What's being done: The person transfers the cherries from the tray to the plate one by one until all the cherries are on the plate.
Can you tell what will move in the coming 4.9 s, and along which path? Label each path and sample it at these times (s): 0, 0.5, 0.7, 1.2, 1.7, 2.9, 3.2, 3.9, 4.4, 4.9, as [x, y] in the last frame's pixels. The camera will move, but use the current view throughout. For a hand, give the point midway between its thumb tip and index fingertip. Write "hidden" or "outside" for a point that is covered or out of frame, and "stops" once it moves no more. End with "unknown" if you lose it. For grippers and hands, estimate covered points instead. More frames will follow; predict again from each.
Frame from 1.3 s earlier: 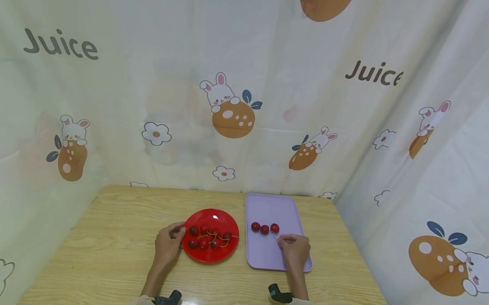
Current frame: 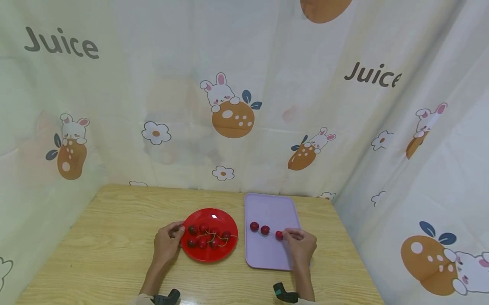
red cherry with stem: [280, 236] [278, 235] [277, 235] [272, 232] [259, 229] [239, 228] [235, 228] [226, 228] stops
right hand: [292, 228] [290, 227] [289, 226] [283, 223] [271, 220] [252, 219] [248, 219] [238, 221] [236, 227] [237, 229]

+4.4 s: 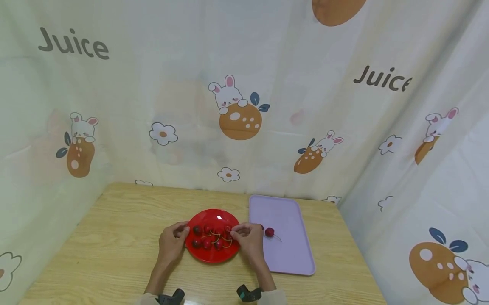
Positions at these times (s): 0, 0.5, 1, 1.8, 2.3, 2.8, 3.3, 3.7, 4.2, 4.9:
right hand: [241, 228] [242, 231] [246, 232] [281, 226] [287, 227] [287, 232] stops

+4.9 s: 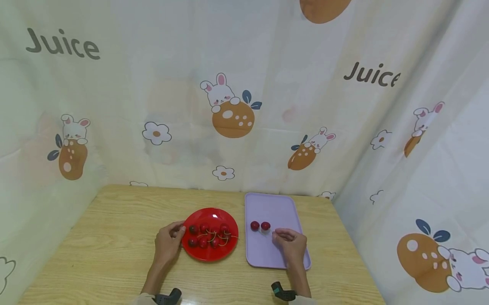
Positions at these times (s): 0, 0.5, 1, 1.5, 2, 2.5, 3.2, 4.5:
red cherry with stem: [265, 226] [263, 224] [260, 222] [249, 219] [238, 219] [230, 220] [221, 221] [217, 223]
right hand: [282, 229] [280, 227] [276, 226] [266, 223] [256, 223] [247, 223] [238, 222] [232, 223]

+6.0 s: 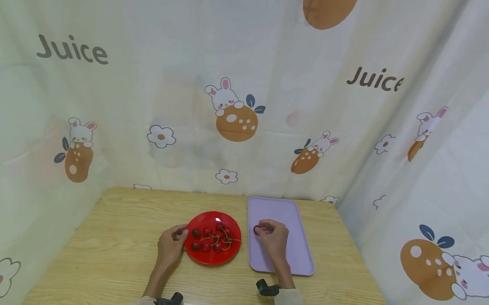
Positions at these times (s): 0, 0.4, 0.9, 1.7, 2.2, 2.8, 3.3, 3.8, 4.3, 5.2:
red cherry with stem: [257, 230] [257, 230] [257, 230] [257, 230] [258, 229] [257, 226] [252, 225] [247, 222] [241, 222] [233, 222]
right hand: [266, 223] [274, 225] [275, 232] [275, 235] [275, 233] [274, 230] [269, 228] [265, 225] [259, 224] [250, 223]

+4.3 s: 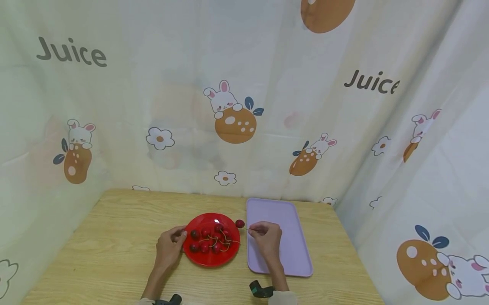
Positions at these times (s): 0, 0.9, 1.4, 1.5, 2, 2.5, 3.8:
red cherry with stem: [240, 224] [232, 224] [223, 225] [222, 225] [214, 223] stops
right hand: [257, 226] [249, 225] [241, 224] [240, 224] [231, 221] [226, 222] [226, 226]

